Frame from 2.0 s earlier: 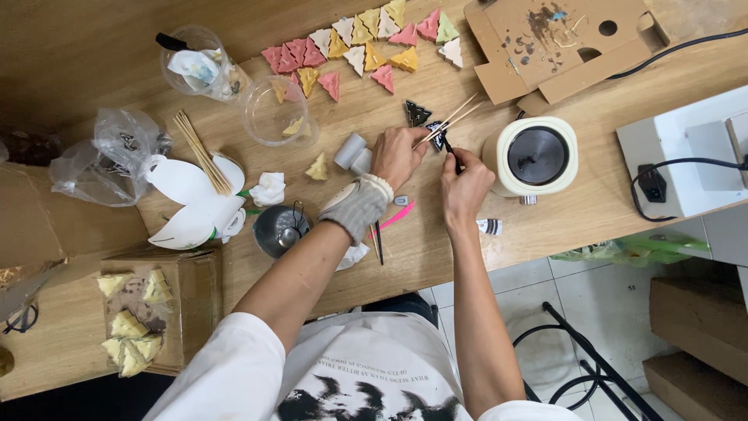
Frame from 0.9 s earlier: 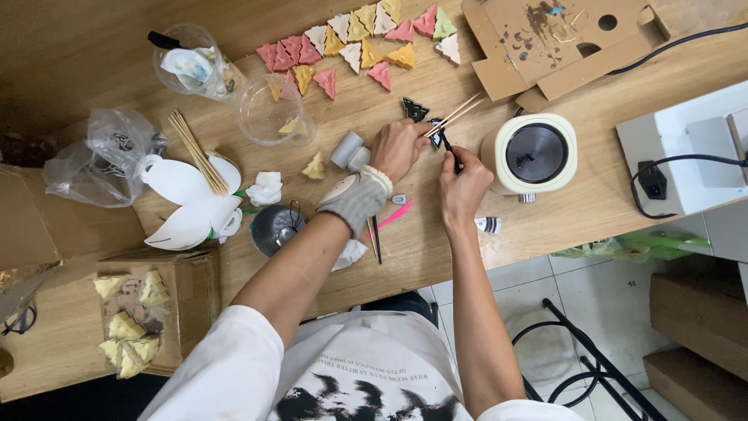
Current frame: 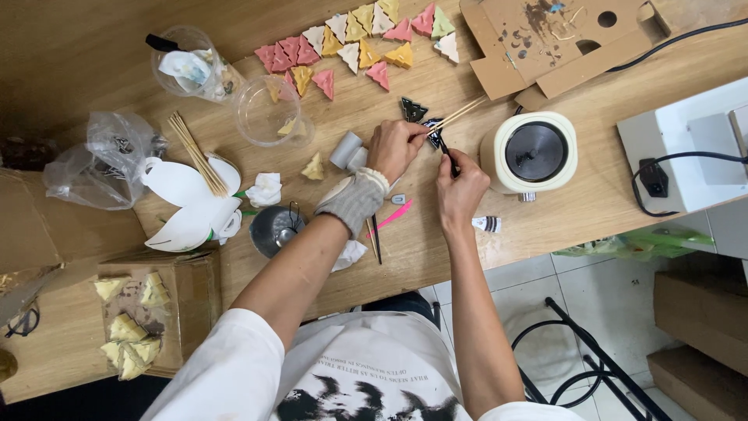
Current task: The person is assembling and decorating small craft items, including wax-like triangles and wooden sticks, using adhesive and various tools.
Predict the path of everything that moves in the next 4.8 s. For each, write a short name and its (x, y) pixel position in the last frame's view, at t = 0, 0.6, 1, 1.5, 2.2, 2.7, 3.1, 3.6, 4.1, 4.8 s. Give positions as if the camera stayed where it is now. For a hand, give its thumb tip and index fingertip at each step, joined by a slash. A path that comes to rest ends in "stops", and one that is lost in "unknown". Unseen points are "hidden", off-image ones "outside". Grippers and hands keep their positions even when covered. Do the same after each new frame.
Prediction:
thin wooden stick: (451, 118) (451, 119) (452, 119) (453, 119) (453, 121) (452, 120) (452, 120) (452, 121) (449, 119) (444, 101)
thin wooden stick: (453, 119) (453, 121) (454, 121) (455, 122) (455, 124) (456, 123) (457, 124) (457, 124) (451, 121) (446, 102)
black tweezers: (448, 154) (450, 155) (453, 156) (458, 180) (456, 164) (455, 149) (454, 148) (453, 148) (455, 145) (455, 152)
right hand: (447, 155)/(452, 148) (448, 154)/(452, 147) (454, 159)/(458, 151) (459, 183)/(464, 176) (457, 168)/(462, 161) (456, 151)/(461, 145) (454, 148)/(458, 142) (454, 149)/(456, 143) (457, 147)/(462, 140) (456, 154)/(461, 148)

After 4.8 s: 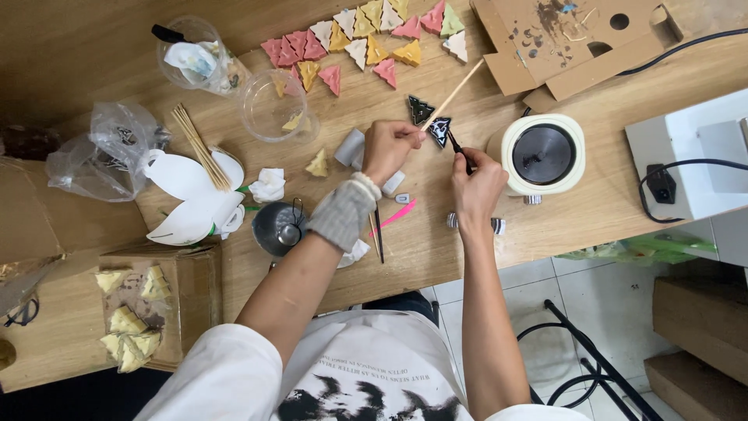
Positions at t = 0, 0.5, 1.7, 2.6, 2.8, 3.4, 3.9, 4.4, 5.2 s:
thin wooden stick: (450, 98) (415, 110) (415, 132) (429, 139) (432, 139) (434, 128) (442, 129) (450, 121) (450, 114)
thin wooden stick: (451, 99) (416, 111) (417, 142) (432, 145) (434, 146) (442, 134) (446, 128) (453, 123) (461, 119)
left hand: (423, 134)/(420, 133) (393, 161)/(394, 160) (390, 164)/(393, 169) (408, 161)/(409, 168) (414, 160)/(416, 165) (423, 162)/(425, 168) (421, 168)/(416, 159) (440, 158)/(427, 155) (441, 153)/(433, 142)

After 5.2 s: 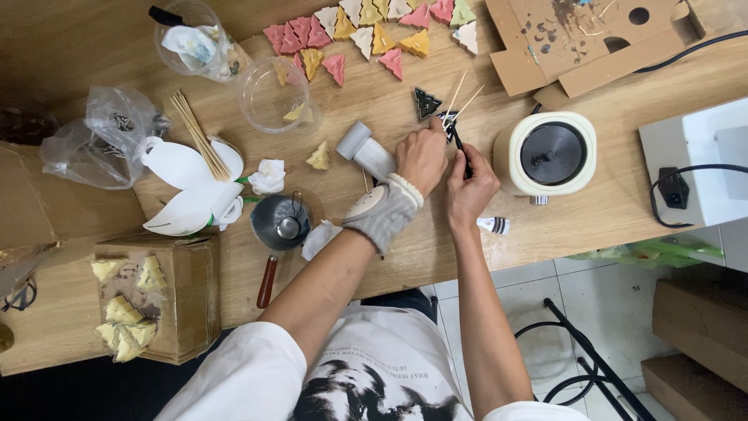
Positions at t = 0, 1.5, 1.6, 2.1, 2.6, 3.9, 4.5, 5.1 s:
thin wooden stick: (452, 103) (437, 116) stops
thin wooden stick: (463, 109) (481, 122) (481, 122) (476, 119) (472, 113) (453, 160) (454, 123) (443, 115)
black tweezers: (460, 150) (460, 149) (460, 148) (468, 139) (461, 137) (463, 123) (472, 123) (473, 137)
left hand: (442, 144)/(434, 132) (424, 161)/(422, 158) (432, 170)/(429, 174) (452, 177)/(448, 172) (468, 157)/(459, 166) (443, 209)/(438, 208) (443, 177)/(441, 180) (436, 165)/(433, 173)
right hand: (462, 152)/(465, 144) (463, 154)/(465, 144) (464, 153)/(465, 142) (471, 144)/(474, 134) (464, 144)/(467, 135) (466, 126)/(468, 116) (474, 128)/(475, 119) (476, 144)/(480, 134)

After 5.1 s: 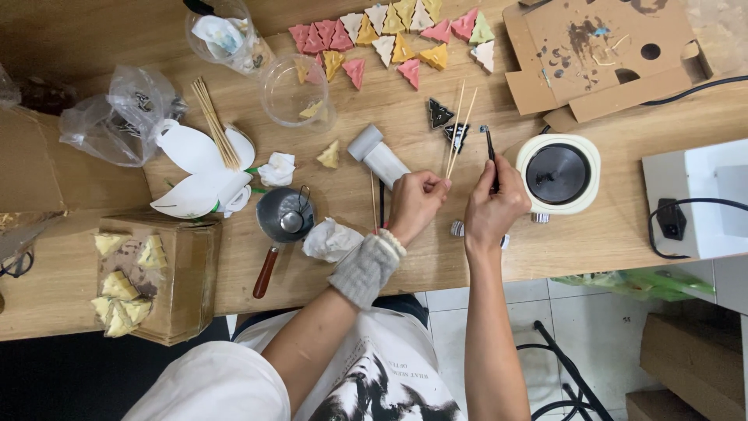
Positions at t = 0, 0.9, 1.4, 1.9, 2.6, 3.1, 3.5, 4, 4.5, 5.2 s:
black tweezers: (491, 156) (470, 149) (469, 150) (468, 152) (472, 154) stops
small wick with metal tab: (483, 129) (458, 131) (457, 132) (456, 132) (459, 132) (457, 131) (457, 132) stops
left hand: (451, 180)/(447, 188) (454, 183)/(452, 188) (455, 181)/(452, 191) (453, 172)/(448, 180) (454, 168)/(440, 171) (448, 149)/(445, 158) (452, 150)/(450, 155) (455, 146)/(449, 153) (445, 144)/(441, 152) (439, 149)/(432, 159)
right hand: (493, 162)/(497, 153) (474, 156)/(476, 146) (473, 157)/(475, 147) (471, 158)/(475, 149) (472, 161)/(475, 151) stops

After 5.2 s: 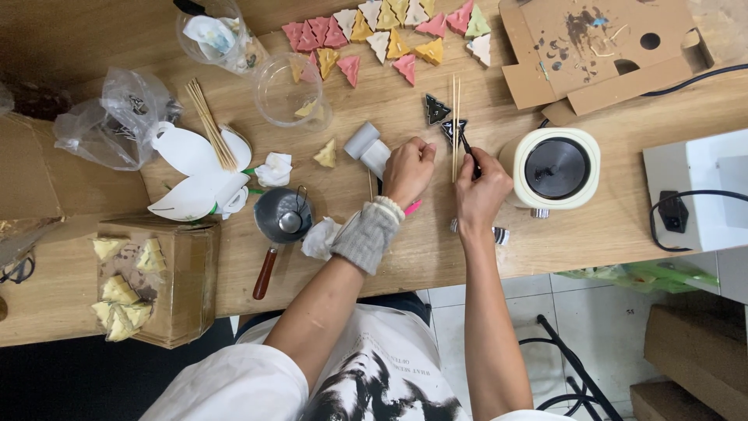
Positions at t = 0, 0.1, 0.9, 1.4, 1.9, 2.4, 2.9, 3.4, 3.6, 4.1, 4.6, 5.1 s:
black tweezers: (469, 150) (468, 150) (468, 152) (469, 157) (427, 236) (354, 289) stops
small metal pot with wooden handle: (283, 215) (283, 215) (283, 215) (283, 215) (283, 215) (283, 215) (283, 215) (271, 211) (258, 261) (250, 306) (200, 344) (197, 359)
metal spoon with wire handle: (292, 215) (292, 215) (292, 215) (292, 215) (292, 215) (292, 215) (292, 215) (292, 215) (292, 215) (282, 266) (270, 270) (280, 260)
left hand: (434, 144)/(427, 154) (432, 146)/(428, 158) (434, 147)/(428, 157) (434, 147)/(427, 156) (367, 203)/(366, 206) (278, 248)/(272, 271) (265, 249)/(265, 246) (279, 254)/(279, 249) (260, 299)/(262, 291) (249, 331)/(251, 318) (204, 353)/(207, 332) (204, 367)/(209, 343)
right hand: (471, 156)/(475, 145) (471, 154)/(474, 144) (469, 157)/(474, 146) (472, 161)/(476, 151) (439, 228)/(438, 231) (412, 237)/(422, 246) (372, 244)/(380, 241) (348, 257)/(357, 240) (332, 245)/(353, 211) (301, 300)/(318, 305) (306, 318)/(321, 331) (302, 313)/(321, 318)

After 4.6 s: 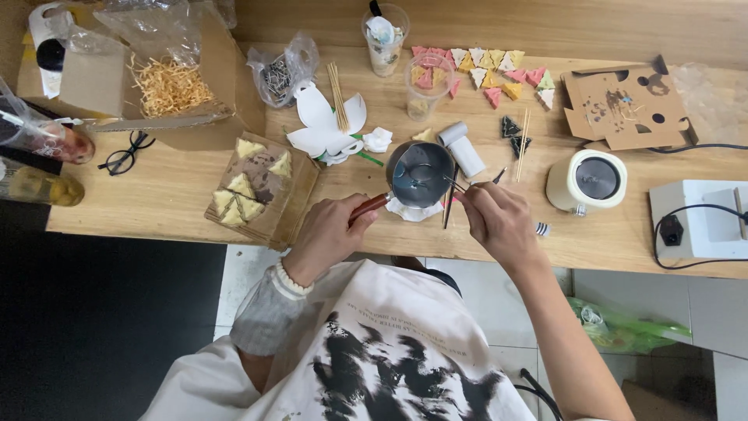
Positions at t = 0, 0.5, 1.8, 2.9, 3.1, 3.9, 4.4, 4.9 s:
small metal pot with wooden handle: (420, 174) (426, 175) (381, 171) (314, 174) (314, 173) (342, 166) (444, 180) (524, 206)
metal spoon with wire handle: (428, 173) (429, 174) (433, 142) (360, 38) (363, 33) (399, 34) (453, 179) (501, 198)
left hand: (375, 213)/(369, 207) (382, 215)/(377, 209) (350, 214)/(350, 209) (298, 224)/(298, 223) (298, 224)/(298, 223) (319, 214)/(318, 217) (393, 219)/(392, 212) (458, 237)/(456, 227)
right hand: (460, 195)/(473, 201) (452, 198)/(463, 204) (485, 162)/(474, 169) (376, 48)/(376, 47) (389, 42)/(388, 44) (442, 37)/(434, 56) (505, 201)/(497, 202) (524, 236)/(527, 219)

